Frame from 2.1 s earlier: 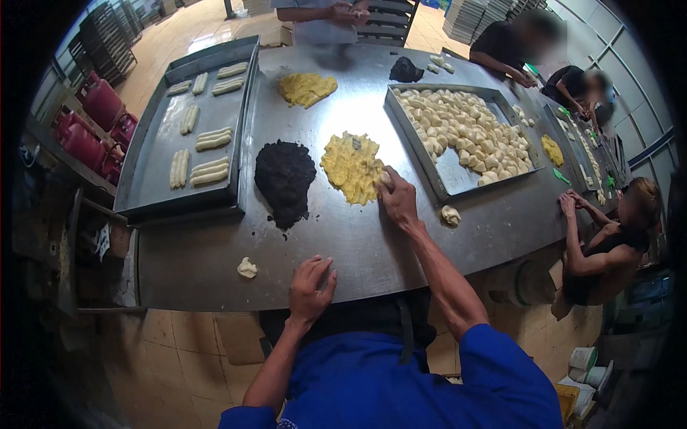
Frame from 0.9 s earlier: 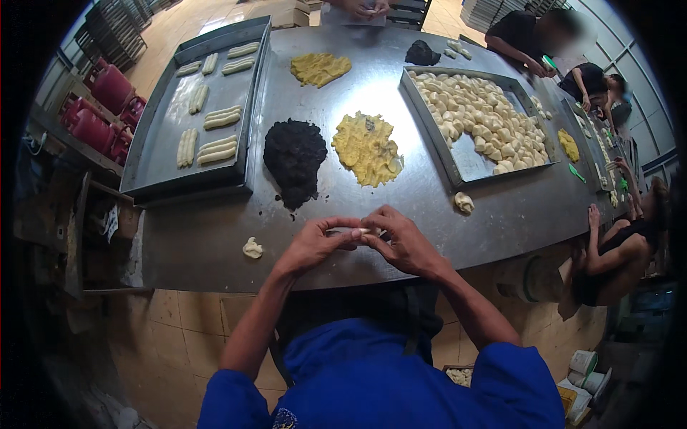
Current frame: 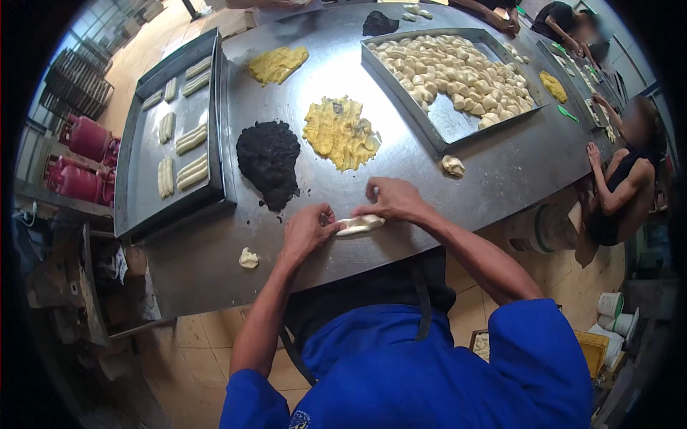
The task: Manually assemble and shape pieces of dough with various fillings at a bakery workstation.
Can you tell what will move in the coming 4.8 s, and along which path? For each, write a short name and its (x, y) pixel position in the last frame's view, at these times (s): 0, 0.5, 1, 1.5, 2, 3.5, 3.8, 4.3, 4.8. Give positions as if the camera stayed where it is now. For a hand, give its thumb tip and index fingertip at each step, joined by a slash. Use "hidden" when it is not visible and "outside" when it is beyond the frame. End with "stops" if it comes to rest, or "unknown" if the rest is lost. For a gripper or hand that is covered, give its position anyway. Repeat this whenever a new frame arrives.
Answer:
pale dough piece with yellow filling: (357, 224) (364, 221) (365, 222) (361, 220) (354, 219) (342, 221) stops
pale dough piece with dark filling: (452, 165) (452, 165) (452, 165) (452, 165) (452, 165) (333, 238) (226, 265) (255, 267) (297, 230)
left hand: (343, 227)/(327, 222) (352, 223)/(329, 224) (357, 223)/(328, 225) (356, 216)/(330, 219) (352, 214)/(322, 217) (347, 238)/(339, 224) (235, 261)/(231, 254) (247, 270)/(252, 252) (301, 251)/(276, 227)
right hand: (357, 220)/(375, 200) (365, 221)/(377, 201) (366, 217)/(378, 199) (366, 212)/(381, 194) (361, 209)/(377, 195) (348, 245)/(346, 229) (309, 248)/(314, 247) (260, 255)/(258, 247) (296, 221)/(290, 211)

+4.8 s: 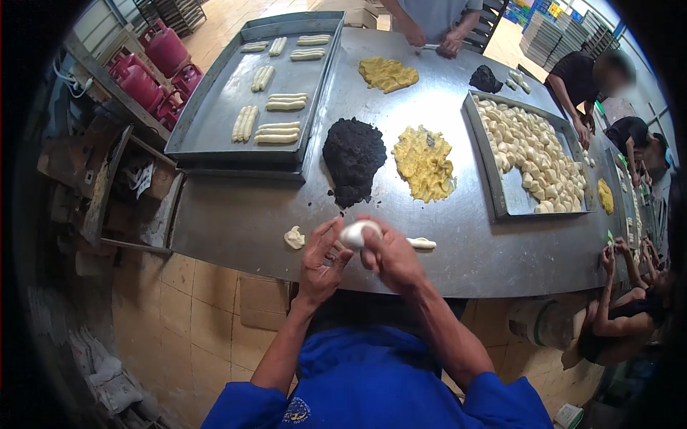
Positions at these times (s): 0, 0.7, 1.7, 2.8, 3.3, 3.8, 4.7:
pale dough piece with dark filling: (360, 233) (368, 166) (373, 169) (380, 208) (421, 222) (417, 223) (414, 221)
left hand: (354, 253)/(341, 221) (347, 250)/(343, 239) (346, 240)/(354, 239) (376, 206)/(376, 196) (415, 217)/(404, 212) (405, 219)/(390, 209) (413, 215)/(388, 208)
right hand: (365, 225)/(358, 214) (358, 173)/(365, 159) (364, 177)/(374, 157) (388, 215)/(390, 201) (422, 218)/(431, 212) (428, 220)/(446, 213) (420, 218)/(436, 213)

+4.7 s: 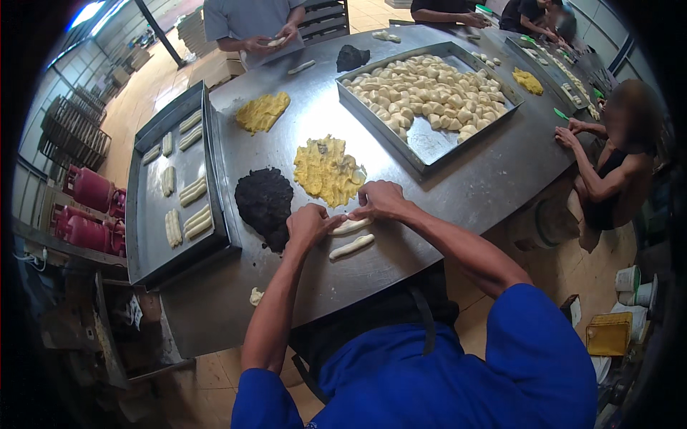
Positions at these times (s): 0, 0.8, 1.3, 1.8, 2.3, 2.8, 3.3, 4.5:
pale dough piece with dark filling: (351, 224) (353, 223) (351, 222) (350, 220) (347, 220) (349, 215) (349, 217) (349, 240)
left hand: (346, 220)/(323, 227) (350, 223)/(321, 226) (350, 220)/(322, 226) (347, 217)/(319, 224) (345, 216)/(316, 222) (339, 227)/(317, 238) (356, 247)/(324, 244) (338, 256)/(340, 240)
right hand: (354, 218)/(368, 205) (362, 214)/(375, 201) (358, 214)/(371, 201) (354, 211)/(369, 200) (352, 211)/(368, 200) (361, 217)/(379, 214) (363, 239)/(382, 230) (374, 238)/(369, 230)

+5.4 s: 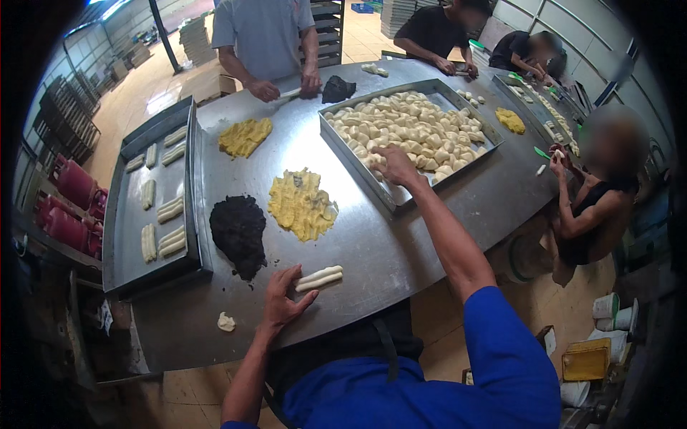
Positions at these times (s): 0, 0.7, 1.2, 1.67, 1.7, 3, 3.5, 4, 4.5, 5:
pale dough piece with yellow filling: (377, 161) (369, 159) (333, 237) (302, 269) (301, 268) (320, 242) (303, 251) (328, 248) (329, 252) (327, 254)
left hand: (312, 294)/(299, 267) (309, 276)/(309, 268) (323, 256)/(319, 240) (313, 279)/(300, 251) (311, 278)/(298, 250) (283, 252)/(316, 254) (298, 256)/(296, 244) (320, 245)/(312, 246) (315, 254)/(299, 255) (324, 251)/(298, 254)
right hand: (372, 166)/(374, 154) (367, 165)/(359, 156) (340, 227)/(336, 220) (311, 263)/(299, 253) (312, 260)/(297, 252) (331, 234)/(320, 237) (313, 253)/(311, 246) (324, 246)/(330, 240) (343, 244)/(357, 231) (339, 247)/(352, 232)

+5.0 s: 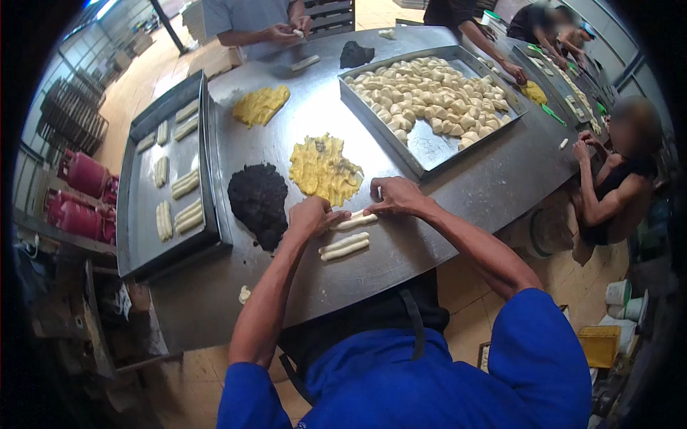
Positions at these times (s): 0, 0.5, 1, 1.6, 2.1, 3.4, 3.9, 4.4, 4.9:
pale dough piece with yellow filling: (354, 220) (355, 218) (352, 216) (348, 217) (352, 214) (349, 212) (346, 236) (342, 233) (351, 229)
left hand: (352, 217)/(323, 221) (354, 219)/(324, 219) (350, 214)/(322, 219) (347, 212)/(318, 218) (347, 211)/(320, 217) (331, 219)/(330, 202) (330, 250)/(334, 236) (340, 256)/(329, 227) (351, 256)/(337, 223)
right hand: (368, 213)/(381, 198) (364, 212)/(379, 198) (360, 209)/(375, 197) (356, 209)/(373, 199) (356, 208)/(373, 200) (368, 211)/(365, 202) (372, 228)/(365, 226) (367, 243)/(360, 225) (363, 226)/(363, 216)

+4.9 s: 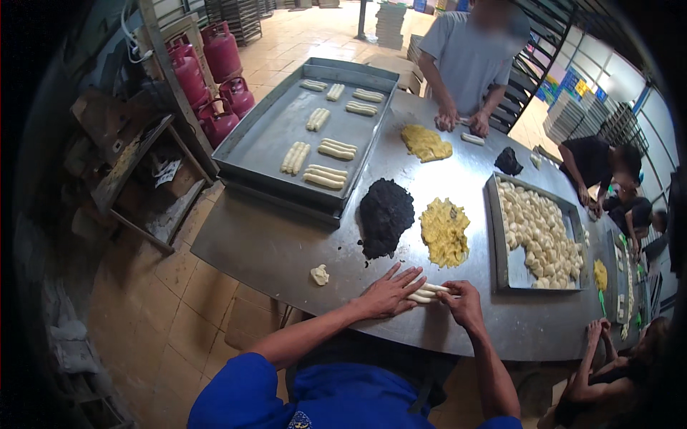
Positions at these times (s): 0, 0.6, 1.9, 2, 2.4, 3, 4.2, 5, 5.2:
pale dough piece with yellow filling: (422, 299) (359, 179) (252, 162) stops
pale dough piece with dark filling: (426, 293) (357, 170) (254, 157) stops
pale dough piece with yellow filling: (432, 287) (356, 162) (256, 152) stops
pale dough lump: hidden hidden hidden hidden (531, 258) (507, 266) (470, 240) (478, 230) (467, 238)
left hand: (417, 307)/(426, 276) (300, 270)/(294, 260) (291, 277)/(291, 274) (289, 272)/(290, 270) (282, 265)/(281, 259) (337, 292)/(337, 281) (393, 309)/(397, 293) (394, 305)/(397, 296) (397, 290)/(401, 286)
right hand: (441, 292)/(445, 285) (371, 150)/(372, 147) (255, 181)/(248, 166) (307, 204)/(303, 192) (524, 257)/(525, 261) (508, 272)/(508, 270) (462, 243)/(478, 228) (470, 225)/(480, 220) (474, 239)/(471, 229)

